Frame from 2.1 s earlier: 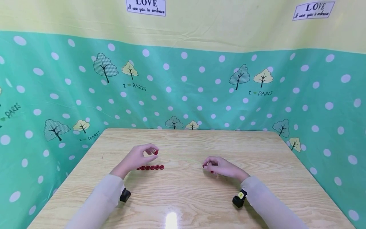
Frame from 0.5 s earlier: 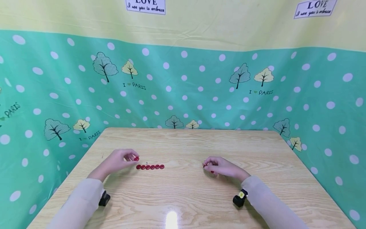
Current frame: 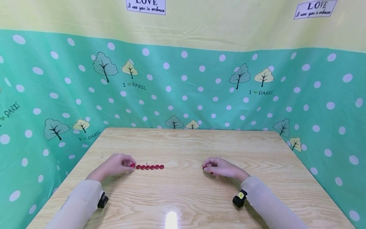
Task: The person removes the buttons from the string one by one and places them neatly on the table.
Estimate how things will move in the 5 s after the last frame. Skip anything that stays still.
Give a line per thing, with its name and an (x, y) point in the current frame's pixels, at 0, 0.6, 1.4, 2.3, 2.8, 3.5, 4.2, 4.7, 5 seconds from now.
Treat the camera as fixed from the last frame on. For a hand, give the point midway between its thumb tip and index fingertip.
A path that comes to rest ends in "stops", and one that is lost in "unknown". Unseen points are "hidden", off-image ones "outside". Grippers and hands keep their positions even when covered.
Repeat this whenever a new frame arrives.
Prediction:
red button: (204, 167) (203, 167) (204, 167) (204, 167) (203, 166) (201, 165) (199, 165) (198, 165) (196, 164)
left hand: (132, 169) (132, 169) (132, 169) (153, 164) (172, 163) (197, 167) (199, 169) (197, 168) (195, 167)

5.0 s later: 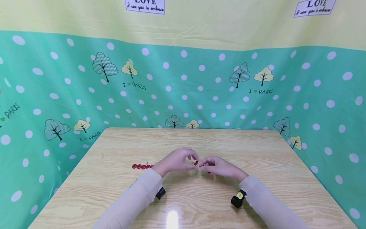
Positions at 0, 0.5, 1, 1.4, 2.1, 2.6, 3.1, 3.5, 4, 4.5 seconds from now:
red button: (196, 163) (191, 161) (182, 159) (172, 157) (161, 156) (154, 155) (150, 154) (147, 155) (141, 156) (132, 159)
thin yellow-green string: (197, 170) (197, 163) (192, 162) (191, 162) (190, 163) (192, 163) (194, 164) (198, 172) stops
left hand: (195, 166) (191, 163) (181, 162) (172, 161) (160, 160) (154, 158) (149, 157) (146, 158) (140, 160) (130, 162)

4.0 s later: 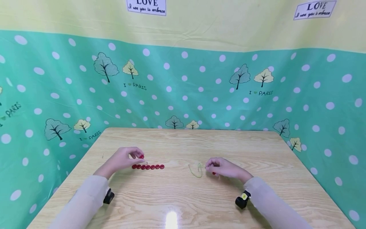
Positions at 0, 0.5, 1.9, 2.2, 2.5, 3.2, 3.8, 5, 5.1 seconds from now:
red button: (141, 156) (132, 159) (130, 165) (130, 166) hidden hidden hidden (130, 166) (130, 166)
red button: (214, 173) (215, 174) (214, 174) (214, 174) (214, 174) (213, 173) (212, 172) (207, 173) (207, 172)
left hand: (140, 160) (130, 162) (128, 168) (129, 168) (131, 166) (145, 162) (159, 162) (197, 167) (199, 168)

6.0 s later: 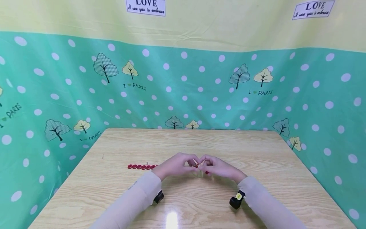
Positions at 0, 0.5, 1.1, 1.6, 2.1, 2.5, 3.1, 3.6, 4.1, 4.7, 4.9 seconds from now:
red button: (196, 165) (193, 162) (188, 159) (181, 157) (173, 155) (166, 154) (156, 152) (149, 152) (143, 152) (140, 152) (138, 152)
thin yellow-green string: (196, 174) (194, 173) (191, 172) (188, 171) (182, 170) (184, 168) hidden hidden hidden (191, 169) (192, 170)
left hand: (197, 169) (193, 165) (189, 163) (182, 160) (173, 158) (166, 157) (154, 155) (148, 154) (142, 155) (139, 155) (138, 155)

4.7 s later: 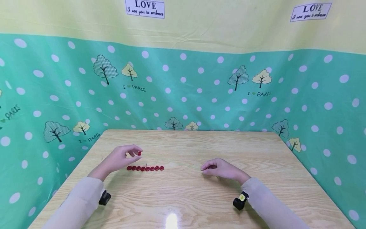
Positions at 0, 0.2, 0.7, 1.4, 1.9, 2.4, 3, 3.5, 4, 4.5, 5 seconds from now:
red button: (140, 153) (138, 153) (132, 155) (125, 165) (124, 167) (125, 167) hidden hidden hidden (124, 168) (124, 168)
left hand: (138, 156) (137, 156) (131, 158) (122, 168) (121, 171) (122, 170) (127, 165) (142, 162) (157, 165) (178, 168) (196, 172)

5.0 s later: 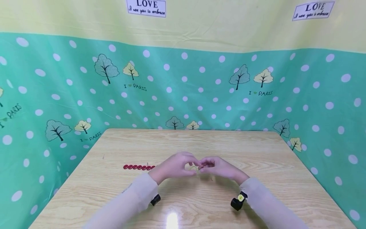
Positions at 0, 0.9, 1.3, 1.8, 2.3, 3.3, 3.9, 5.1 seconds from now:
red button: hidden (200, 168) (197, 169) (195, 167) (189, 165) (177, 160) (168, 158) (150, 155)
thin yellow-green string: (193, 169) (193, 169) (192, 168) (197, 169) (195, 168) (190, 167) (172, 173) hidden
left hand: (197, 171) (199, 173) (197, 172) (194, 169) (188, 168) (176, 163) (167, 161) (149, 159)
right hand: (197, 170) (195, 170) (197, 171) (198, 172) (200, 172) (204, 172) (208, 171) (212, 172)

